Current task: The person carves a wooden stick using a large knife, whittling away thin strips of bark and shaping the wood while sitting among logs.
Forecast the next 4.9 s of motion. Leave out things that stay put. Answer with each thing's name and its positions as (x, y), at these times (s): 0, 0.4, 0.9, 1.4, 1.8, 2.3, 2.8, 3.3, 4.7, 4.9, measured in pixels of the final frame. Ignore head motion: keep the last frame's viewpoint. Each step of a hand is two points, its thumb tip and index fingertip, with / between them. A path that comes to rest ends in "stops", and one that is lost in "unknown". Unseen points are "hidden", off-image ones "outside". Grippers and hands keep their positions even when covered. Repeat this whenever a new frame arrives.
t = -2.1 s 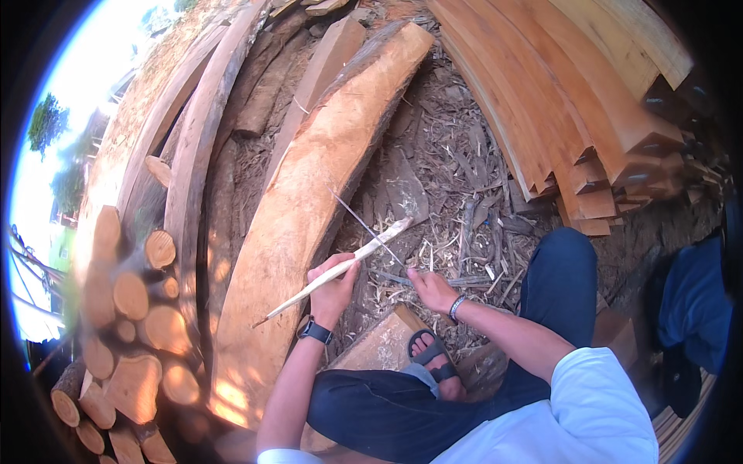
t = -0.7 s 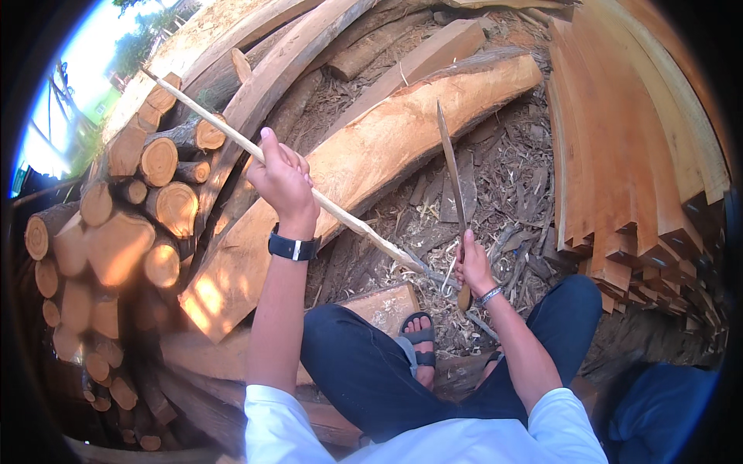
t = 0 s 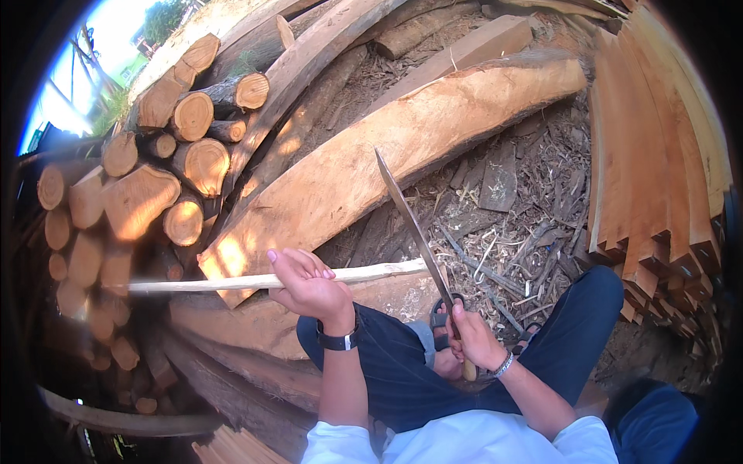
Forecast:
peeled pale wooden stick: (325, 276) (328, 294) (339, 281) (351, 272) (358, 272) (366, 275) (366, 276) (365, 278) (370, 284) (370, 285)
large machete-style knife with wooden handle: (423, 247) (377, 263) (382, 248) (392, 257) (397, 262) (382, 263) (390, 261) (394, 268) (401, 260) (392, 245)
left hand: (265, 252)/(301, 281) (264, 285)/(306, 306) (278, 259)/(322, 291) (289, 242)/(332, 279) (284, 245)/(326, 283) (285, 248)/(327, 283) (282, 253)/(325, 287) (286, 257)/(327, 291) (293, 267)/(335, 294) (295, 270)/(336, 295)
right hand: (457, 306)/(452, 340) (435, 339)/(439, 357) (438, 329)/(444, 353) (445, 327)/(449, 351) (445, 328)/(448, 349) (439, 330)/(442, 353) (443, 329)/(444, 351) (438, 327)/(444, 349) (445, 318)/(443, 338) (446, 318)/(444, 340)

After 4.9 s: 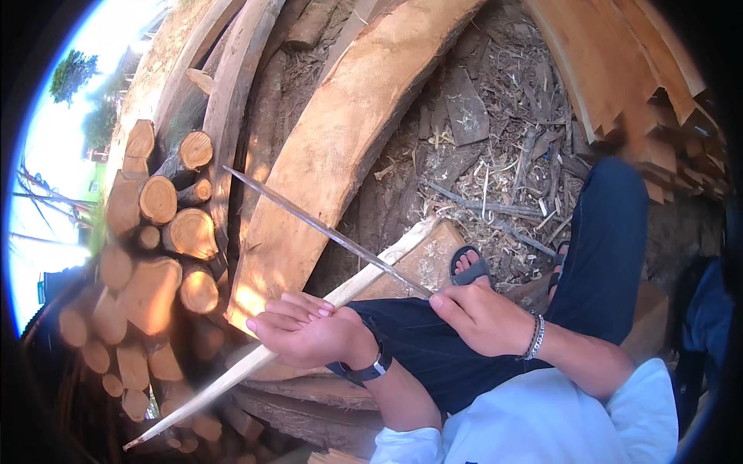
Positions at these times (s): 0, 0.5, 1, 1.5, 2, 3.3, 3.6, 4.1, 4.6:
peeled pale wooden stick: (326, 305) (320, 323) (320, 328) (327, 336) (332, 333) (338, 343) stops
large machete-style knife with wooden handle: (348, 245) (356, 256) (368, 253) (383, 274) (355, 283) (376, 288) (377, 283) (365, 270) (377, 283)
left hand: (247, 323)/(294, 330) (234, 348)/(288, 352) (238, 348)/(292, 354) (244, 359)/(299, 362) (249, 359)/(305, 361) (254, 375)/(308, 375) (255, 375)/(309, 375) stops
right hand: (435, 299)/(450, 317) (442, 306)/(460, 325) (453, 306)/(468, 328) (453, 317)/(471, 336) (441, 330)/(464, 344) (443, 330)/(468, 340) (446, 324)/(472, 342) (445, 319)/(466, 341) (447, 326)/(470, 345)

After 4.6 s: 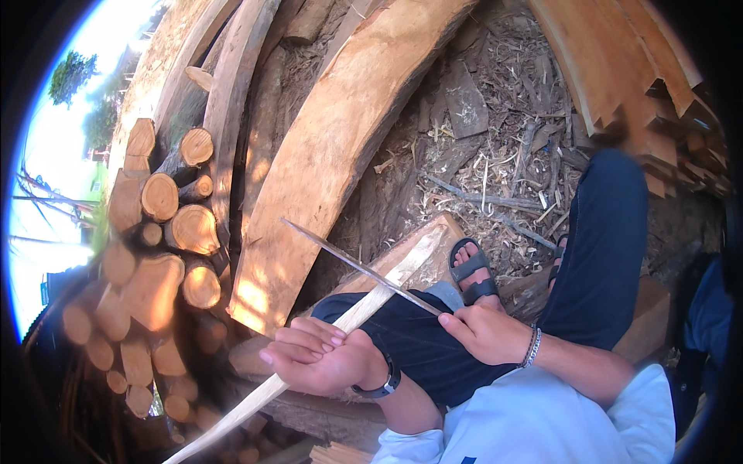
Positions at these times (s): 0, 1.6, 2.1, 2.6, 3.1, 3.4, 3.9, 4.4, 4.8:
peeled pale wooden stick: (337, 329) (340, 343) (339, 342) (339, 344) (342, 348) (342, 351) (346, 346) (345, 353) (341, 347)
large machete-style knife with wooden handle: (374, 275) (375, 291) (359, 287) (373, 283) (355, 299) (378, 279) (374, 291) (391, 274) (367, 284)
left hand: (256, 360)/(308, 361) (261, 377)/(312, 379) (258, 379)/(311, 380) (261, 383)/(314, 384) (267, 388)/(319, 388) (268, 391)/(318, 390) (270, 392)/(321, 390) (271, 394)/(322, 392) (265, 388)/(316, 387)
right hand: (442, 318)/(467, 337) (436, 328)/(461, 338) (437, 327)/(459, 341) (436, 325)/(459, 338) (433, 335)/(460, 347) (446, 323)/(469, 339) (436, 337)/(459, 346) (451, 319)/(470, 336) (438, 327)/(460, 340)

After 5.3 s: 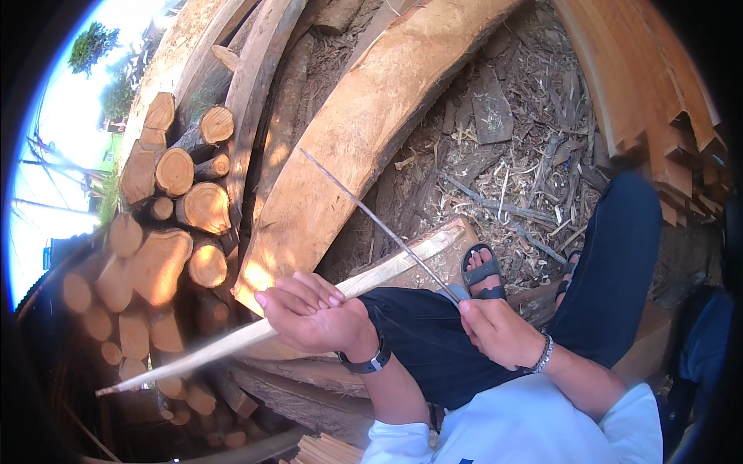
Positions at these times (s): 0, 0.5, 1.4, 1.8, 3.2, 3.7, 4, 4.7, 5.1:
peeled pale wooden stick: (337, 293) (308, 186) (320, 152) (296, 203) (298, 203) (288, 210) (288, 208) (286, 214) (285, 223)
large machete-style knife with wooden handle: (392, 235) (432, 213) (425, 204) (402, 206) (408, 206) (413, 221) (431, 230) (422, 231) (429, 231)
left hand: (254, 299)/(303, 314) (238, 172)/(301, 173) (247, 109)/(302, 121) (227, 196)/(288, 189) (236, 196)/(298, 188) (229, 201)/(288, 195) (228, 202)/(289, 197) (226, 210)/(284, 203) (226, 218)/(286, 209)
right hand: (461, 304)/(473, 336) (478, 268)/(479, 310) (471, 252)/(470, 291) (459, 270)/(470, 306) (467, 269)/(477, 305) (467, 265)/(478, 301) (472, 262)/(484, 297) (468, 268)/(481, 302) (471, 265)/(479, 302)

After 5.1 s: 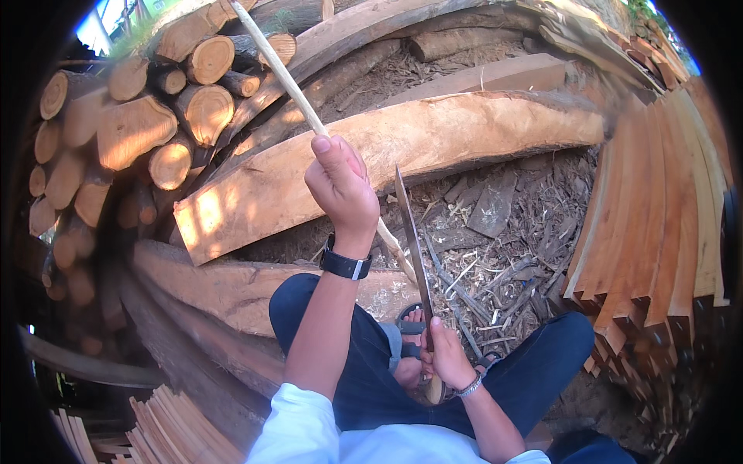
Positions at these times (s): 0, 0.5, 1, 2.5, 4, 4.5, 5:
peeled pale wooden stick: (352, 188) (341, 245) (333, 291) (333, 318) (336, 313) stops
large machete-style knife with wooden handle: (419, 269) (403, 246) (374, 271) (345, 290) (380, 287) (362, 280) (387, 285)
left hand: (311, 140)/(352, 175) (248, 233)/(315, 239) (226, 317)/(294, 299) (233, 362)/(293, 335) (232, 352)/(294, 328) (235, 350)/(297, 326) (232, 344)/(291, 322)
right hand: (439, 315)/(426, 347) (430, 334)/(423, 365) (409, 341)/(411, 363) (395, 365)/(399, 383) (409, 350)/(408, 371) (404, 360)/(403, 376) (412, 349)/(410, 371)

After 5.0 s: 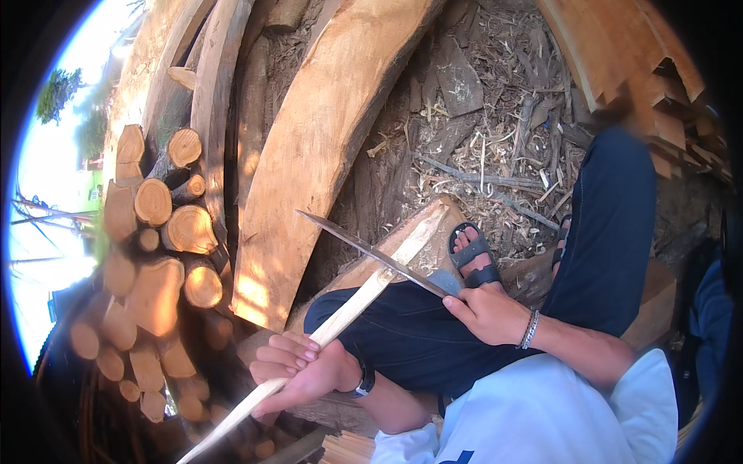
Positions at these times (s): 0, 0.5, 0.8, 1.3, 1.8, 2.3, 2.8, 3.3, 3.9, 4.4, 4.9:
peeled pale wooden stick: (319, 339) (324, 337) (325, 334) (309, 341) (312, 345) (325, 358) stops
large machete-style knife with wooden handle: (384, 259) (363, 266) (377, 256) (352, 279) (369, 274) (344, 303) (346, 292) (331, 307) (336, 321) (357, 295) (339, 311)
left hand: (252, 416)/(290, 373) (258, 419)/(293, 374) (257, 419)/(294, 373) (241, 424)/(278, 376) (250, 427)/(285, 380) (270, 445)/(301, 400) unknown
right hand: (447, 304)/(469, 319) (444, 313)/(463, 324) (449, 307)/(467, 320) (435, 325)/(455, 335) (435, 317)/(456, 332) (425, 328)/(451, 336) (418, 324)/(446, 329) (416, 331)/(447, 332) (416, 338)/(448, 340) (420, 320)/(450, 326) (413, 336)/(446, 341)

